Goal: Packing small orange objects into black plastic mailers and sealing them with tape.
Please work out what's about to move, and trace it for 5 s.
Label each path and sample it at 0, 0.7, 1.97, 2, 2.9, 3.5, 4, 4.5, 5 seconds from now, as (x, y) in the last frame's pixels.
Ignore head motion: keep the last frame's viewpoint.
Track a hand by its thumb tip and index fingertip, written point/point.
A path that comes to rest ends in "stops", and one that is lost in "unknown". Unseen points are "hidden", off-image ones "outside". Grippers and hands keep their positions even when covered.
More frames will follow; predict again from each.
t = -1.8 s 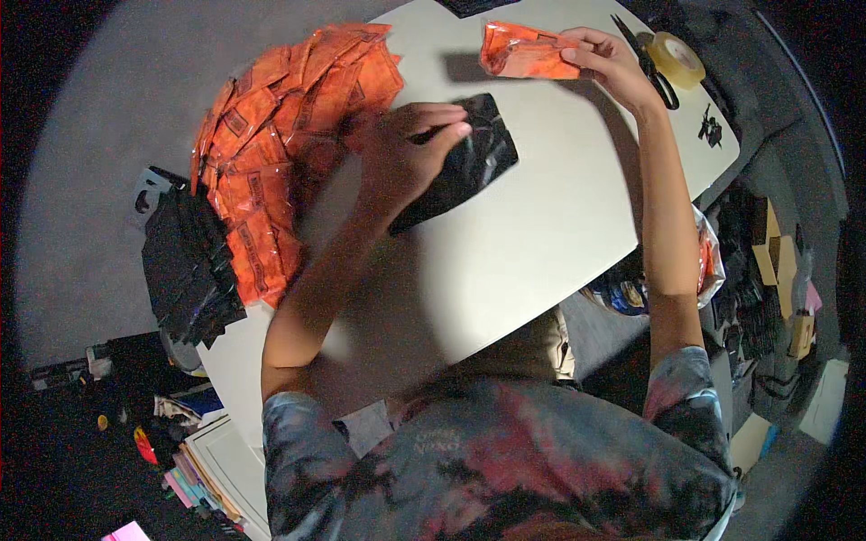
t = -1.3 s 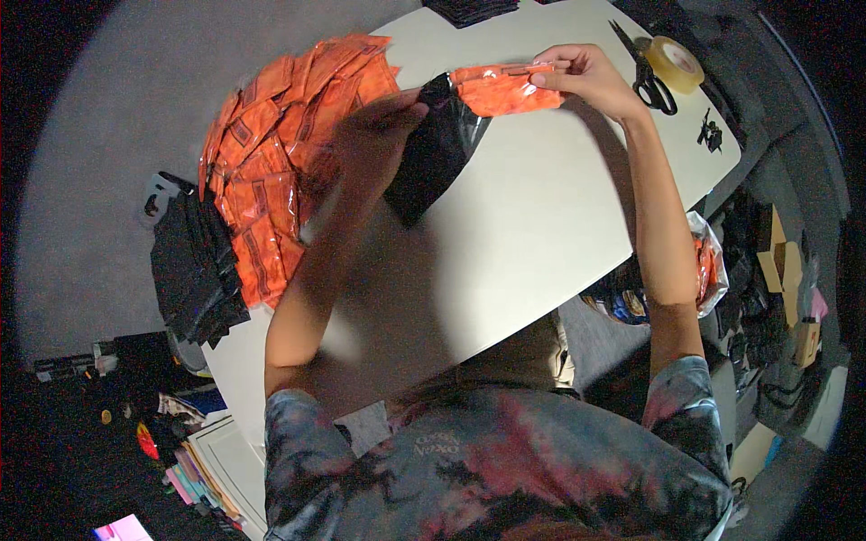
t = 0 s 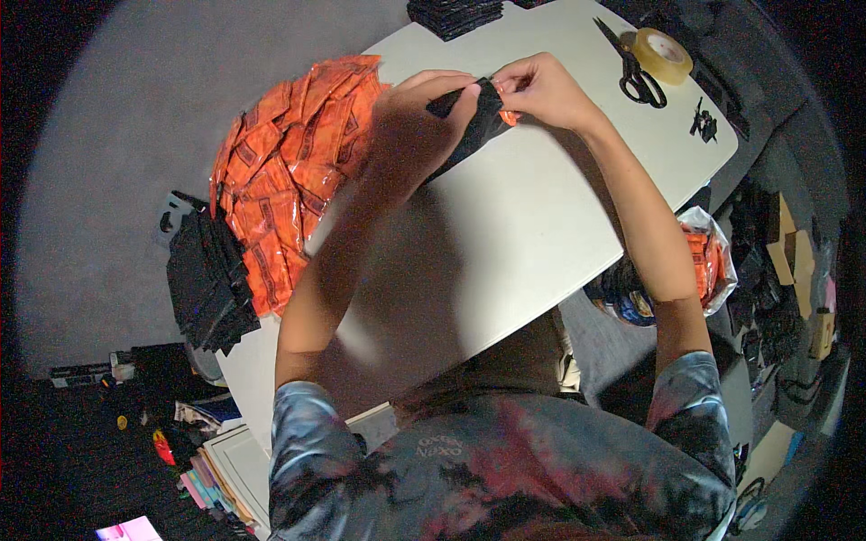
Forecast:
black plastic mailer: (457, 130) (449, 160) (448, 75) (450, 93) (475, 58) (475, 81) (468, 79) (466, 120) (481, 189)
left hand: (471, 89)/(466, 78) (469, 122)/(458, 112) (373, 77)/(328, 9) (382, 81)/(334, 9) (462, 107)/(450, 88) (448, 106)/(459, 84) (436, 120)/(444, 85) (451, 95)/(451, 89) (502, 155)/(503, 130)
right hand: (487, 100)/(483, 90) (504, 103)/(506, 104) (463, 34)/(465, 25) (463, 32)/(465, 23) (493, 42)/(511, 14) (518, 112)/(517, 104) (526, 66)/(536, 78) (498, 84)/(504, 77) (583, 107)/(570, 92)

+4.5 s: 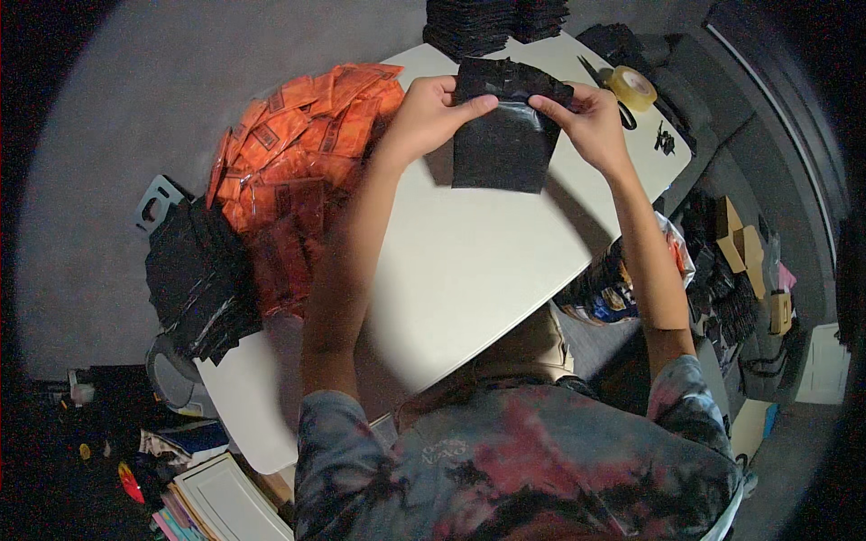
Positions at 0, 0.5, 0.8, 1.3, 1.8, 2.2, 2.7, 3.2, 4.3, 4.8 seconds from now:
black plastic mailer: (506, 127) (516, 183) (510, 184) (505, 185) (505, 185) (500, 187) (497, 186) (502, 180) (505, 207) (498, 218)
left hand: (493, 106)/(485, 103) (530, 157)/(526, 140) (517, 180)/(512, 139) (518, 190)/(506, 143) (513, 189)/(506, 141) (504, 173)/(493, 135) (499, 189)/(484, 148) (501, 171)/(479, 136) (476, 183)/(464, 171) (466, 188)/(464, 175)
right hand: (528, 103)/(529, 98) (575, 128)/(566, 116) (476, 174)/(478, 137) (474, 178)/(473, 143) (473, 182)/(472, 141) (488, 184)/(488, 135) (489, 198)/(497, 145) (555, 157)/(573, 131) (533, 182)/(546, 181) (537, 190)/(535, 178)

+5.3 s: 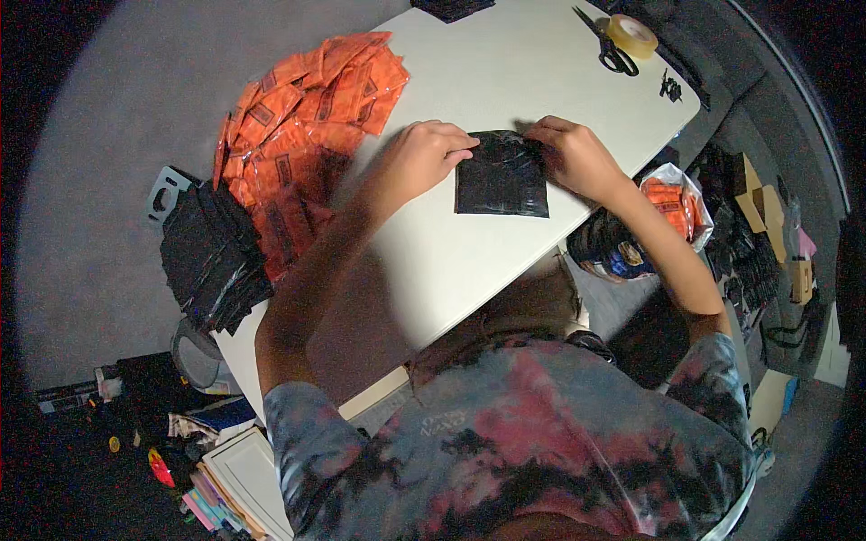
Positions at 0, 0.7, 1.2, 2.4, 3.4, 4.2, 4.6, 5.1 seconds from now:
black plastic mailer: (502, 173) (503, 177) (497, 179) (497, 170) (501, 179) (513, 171) (452, 168) (445, 184)
left hand: (466, 153)/(474, 141) (468, 172)/(465, 157) (479, 188)/(471, 159) (533, 170)/(507, 121) (477, 170)/(479, 150) (495, 164)/(495, 144) (470, 263)/(479, 247) (409, 376)/(410, 366)
right hand: (550, 156)/(527, 133) (542, 170)/(533, 158) (494, 178)/(497, 135) (496, 196)/(490, 146) (524, 180)/(513, 150) (539, 161)/(523, 141) (484, 163)/(460, 151) (453, 161)/(439, 158)

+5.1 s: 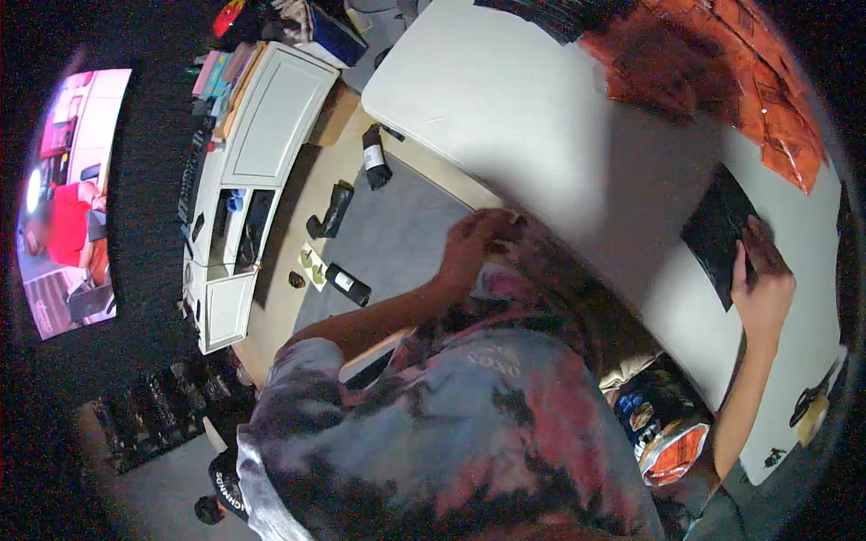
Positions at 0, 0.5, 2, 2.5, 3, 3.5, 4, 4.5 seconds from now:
black plastic mailer: (724, 235) (721, 239) (720, 319) (721, 335) stops
piece of clear tape: hidden (437, 150) hidden (760, 342) (763, 347) (766, 368) (737, 329) (738, 326)
left hand: (509, 229)/(517, 224) (416, 155)/(439, 166) (715, 329)/(764, 304) (710, 335)/(755, 315) (710, 337)/(758, 323) (712, 335)/(729, 324) (724, 314)/(741, 315) (733, 301)/(752, 315)
right hand: (747, 246)/(748, 229) (745, 249)/(744, 236) (721, 334)/(729, 332) (765, 378)/(765, 366) (759, 366)/(758, 365) (760, 394)/(765, 394) (735, 341)/(733, 337) (732, 342)/(732, 338)

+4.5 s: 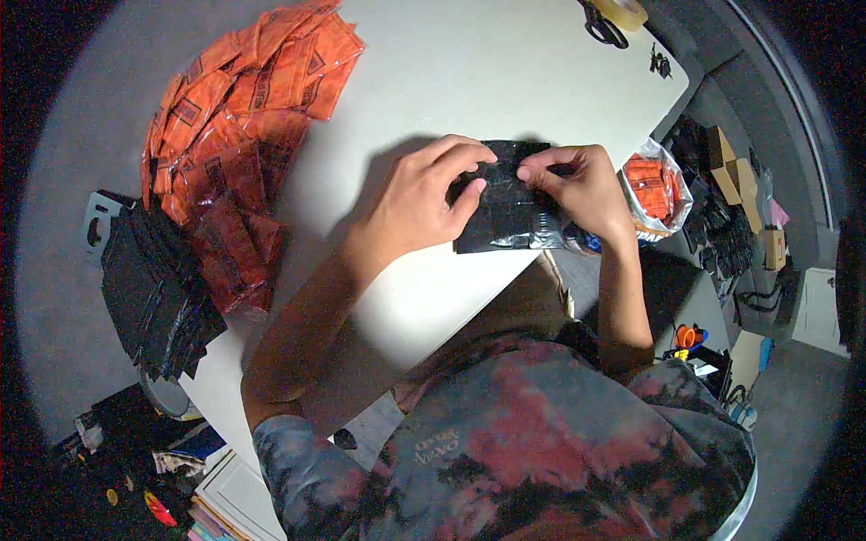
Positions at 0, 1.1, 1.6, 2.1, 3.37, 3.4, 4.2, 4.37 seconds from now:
black plastic mailer: (507, 197) (508, 196) (501, 196) (498, 159) (477, 176) (474, 177) (482, 161) (483, 159)
left hand: (476, 182)/(493, 154) (486, 196)/(490, 188) (471, 166)/(474, 159) (387, 110)/(404, 95) (483, 210)/(447, 133) (480, 197)/(446, 127) (439, 182)/(449, 123) (437, 180)/(446, 120)
right hand: (525, 173)/(522, 170) (544, 169)/(544, 140) (497, 230)/(497, 165) (540, 183)/(516, 157) (473, 240)/(465, 127) (468, 235)/(467, 125) (458, 191)/(471, 115) (455, 190)/(473, 113)

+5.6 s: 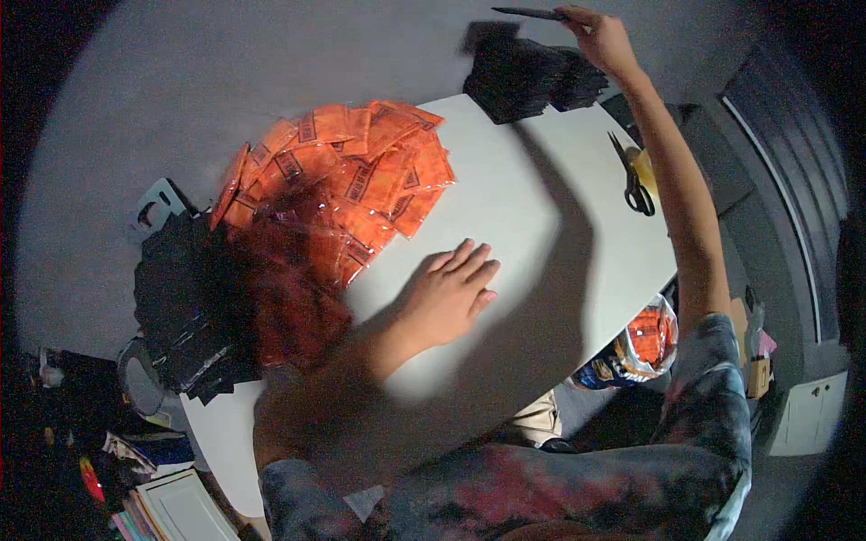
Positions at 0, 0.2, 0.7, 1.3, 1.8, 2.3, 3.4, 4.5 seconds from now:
black plastic mailer: (532, 14) (515, 46) (517, 45) (513, 44) (513, 44) hidden hidden hidden
orange packet in clear wrap: hidden hidden hidden hidden (345, 144) (457, 264) (481, 270) (488, 258)
left hand: (488, 296)/(490, 264) (482, 299)/(490, 267) (485, 301)/(497, 267) (488, 296)/(492, 263) (381, 149)/(378, 118) (417, 242)/(433, 211) (517, 291)/(532, 251) (203, 318)/(189, 309)
right hand: (567, 31)/(554, 14) (545, 60)/(532, 46) (529, 37)/(533, 31) (473, 186)/(464, 169) (469, 191)/(456, 177) (511, 148)/(498, 135) (488, 176)/(474, 157) (486, 184)/(474, 174)

